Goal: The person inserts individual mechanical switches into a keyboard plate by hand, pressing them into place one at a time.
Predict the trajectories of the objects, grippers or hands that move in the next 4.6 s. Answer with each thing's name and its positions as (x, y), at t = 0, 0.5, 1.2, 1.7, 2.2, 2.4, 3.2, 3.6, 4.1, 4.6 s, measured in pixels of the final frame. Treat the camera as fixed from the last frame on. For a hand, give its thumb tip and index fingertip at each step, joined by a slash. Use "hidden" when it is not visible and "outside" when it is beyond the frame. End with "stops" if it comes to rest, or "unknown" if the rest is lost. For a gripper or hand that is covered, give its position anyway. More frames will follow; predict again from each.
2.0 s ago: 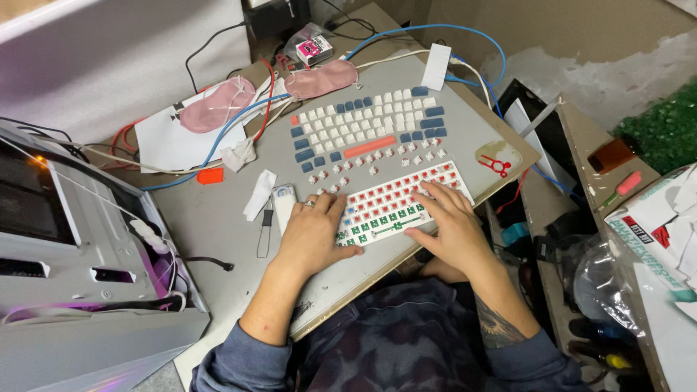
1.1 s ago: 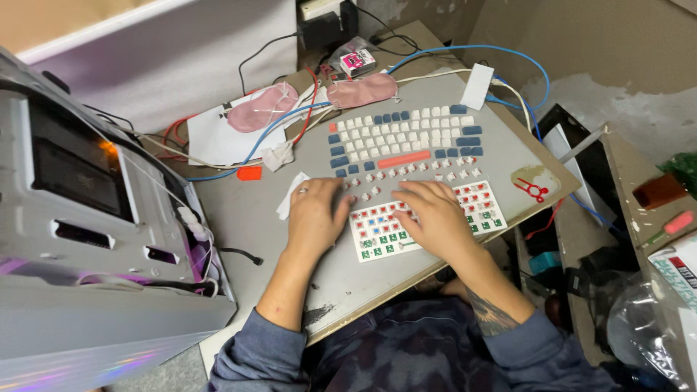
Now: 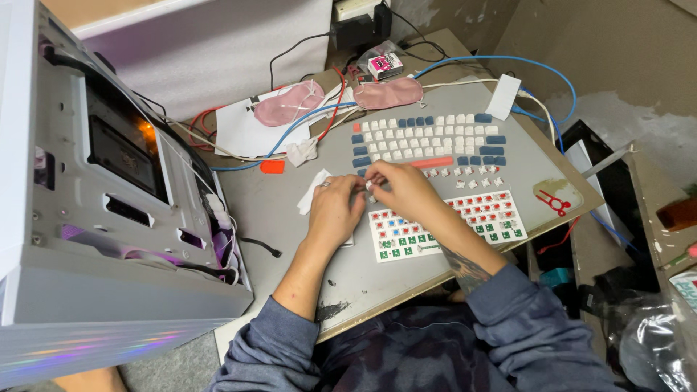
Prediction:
white keyboard base: (446, 226) (446, 226) (465, 218) (471, 216) stops
red-stem mechanical switch: (368, 185) (399, 205) (439, 219) (420, 224) (411, 225) stops
left hand: (363, 198)/(364, 183) (403, 221)/(395, 204) (422, 258)/(419, 199) (402, 260)/(397, 203) (407, 249)/(403, 210) (407, 249)/(404, 212) (394, 233)/(381, 212) (385, 226)/(387, 213) (401, 245)/(403, 219) (406, 249)/(402, 203)
right hand: (372, 190)/(371, 180) (402, 209)/(402, 201) (436, 225)/(438, 212) (427, 231)/(422, 219) (419, 230)/(416, 225) (418, 231)/(415, 226) (414, 234)/(413, 228) (416, 232)/(413, 224) (415, 232)/(415, 226) (416, 234)/(415, 230)

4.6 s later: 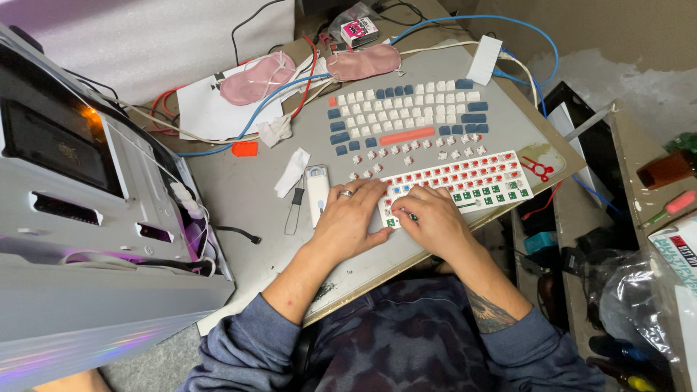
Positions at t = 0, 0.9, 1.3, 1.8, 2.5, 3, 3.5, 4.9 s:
red-stem mechanical switch: (356, 159) (356, 159) (356, 159) (356, 159) (356, 159) (356, 159) (356, 159) (378, 173)
left hand: (388, 232)/(383, 184) (386, 233)/(383, 188) (401, 245)/(403, 228) (416, 276)/(428, 242) (390, 218)/(387, 207) (388, 219)/(385, 211) (382, 216)/(382, 208) (378, 182)/(374, 178)
right hand: (399, 215)/(397, 212) (395, 215)/(394, 212) (409, 187)/(408, 179) (409, 158)/(411, 150) (400, 214)/(397, 206) (397, 217)/(397, 213) (396, 213)/(393, 206) (387, 179)/(384, 168)

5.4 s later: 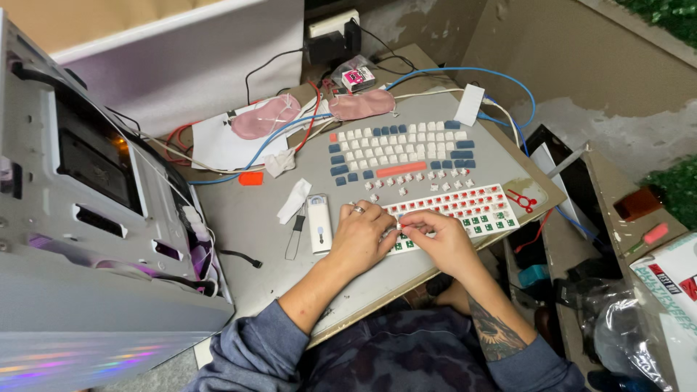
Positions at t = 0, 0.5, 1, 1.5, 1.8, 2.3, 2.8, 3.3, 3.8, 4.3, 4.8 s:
left hand: (396, 234)/(393, 225) (397, 258)/(390, 208) (397, 253)/(391, 207) (397, 252)/(392, 208) (397, 252)/(392, 208) (398, 253)/(393, 208) (399, 252)/(393, 206) (400, 233)/(403, 220) (403, 251)/(398, 208) stops
right hand: (406, 232)/(403, 221) (407, 233)/(405, 226) (410, 232)/(406, 227) (408, 232)/(406, 227) (406, 232)/(406, 227) (404, 233)/(406, 228) (407, 229)/(406, 223) (418, 220)/(412, 217) (414, 226)/(411, 221) (409, 230)/(407, 226) (408, 228)/(407, 226)

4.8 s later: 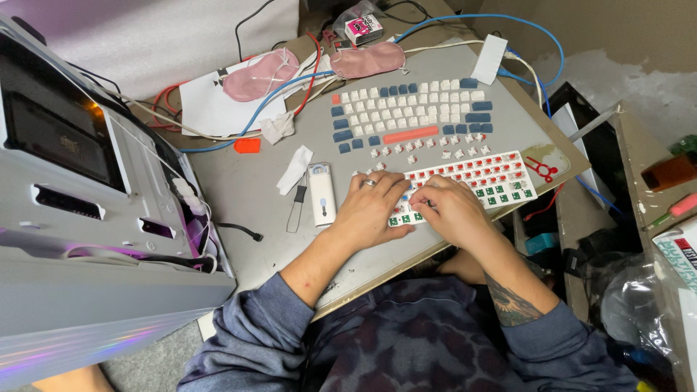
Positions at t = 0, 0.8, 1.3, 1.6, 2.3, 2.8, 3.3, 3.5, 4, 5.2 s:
red-stem mechanical switch: (411, 203) (409, 204) (409, 206) (407, 207) (404, 216) stops
red-stem mechanical switch: (375, 152) (375, 152) (375, 152) (375, 152) (372, 157) (388, 152) (425, 181) (428, 187) (423, 204) (420, 204)
left hand: (409, 231)/(406, 182) (408, 232)/(405, 183) (409, 232)/(407, 184) (408, 230)/(402, 189) (371, 164)/(369, 158) (385, 159)/(386, 149) (410, 192)/(420, 172) (409, 194)/(416, 171) (417, 234)/(418, 176) (416, 232)/(416, 176)
right hand: (418, 205)/(416, 203) (417, 209)/(415, 204) (415, 211)/(414, 207) (412, 211)/(411, 206) (378, 159)/(376, 152) (395, 158)/(391, 148) (434, 184)/(431, 177) (437, 188)/(434, 182) (426, 208)/(426, 200) (427, 209)/(423, 205)

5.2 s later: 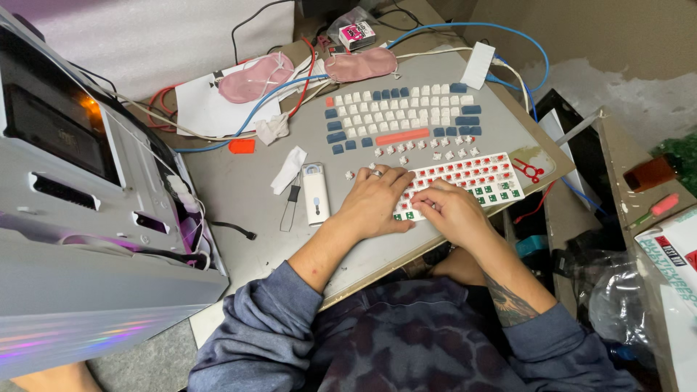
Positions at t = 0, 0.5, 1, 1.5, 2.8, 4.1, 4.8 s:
red-stem mechanical switch: (378, 151) (378, 151) (378, 151) (378, 151) (376, 156) (429, 200) (422, 202)
left hand: (409, 229)/(409, 174) (410, 228)/(412, 176) (405, 206)/(411, 174) (387, 206)/(396, 173) (363, 158)/(364, 156) (417, 223)/(423, 178) (418, 225)/(420, 177)
right hand: (420, 207)/(416, 203) (418, 208)/(415, 203) (415, 211)/(416, 206) (404, 216)/(402, 208) (382, 166)/(379, 151) (435, 206)/(433, 198) (428, 205)/(426, 202)

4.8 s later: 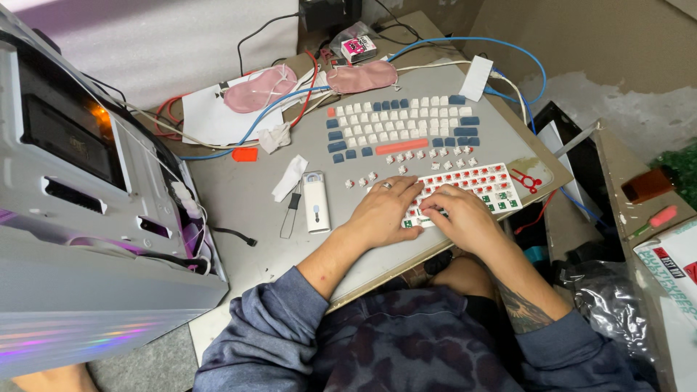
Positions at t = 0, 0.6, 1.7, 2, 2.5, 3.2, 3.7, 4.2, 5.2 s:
red-stem mechanical switch: (390, 159) (390, 159) (390, 159) (390, 159) (390, 159) (395, 160) (399, 160) (422, 166) (433, 208)
left hand: (418, 231)/(420, 184) (418, 231)/(419, 183) (415, 239)/(412, 211) (414, 237)/(411, 210) (428, 259)/(404, 191) (393, 177)/(388, 160) (395, 168)/(394, 163) (421, 176)/(419, 164) (427, 232)/(421, 187)
right hand: (428, 212)/(425, 208) (427, 213)/(425, 208) (428, 220)/(423, 208) (425, 219)/(423, 204) (412, 228)/(415, 190) (416, 179)/(413, 163) (406, 166)/(403, 161) (430, 171)/(425, 165) (438, 212)/(438, 208)

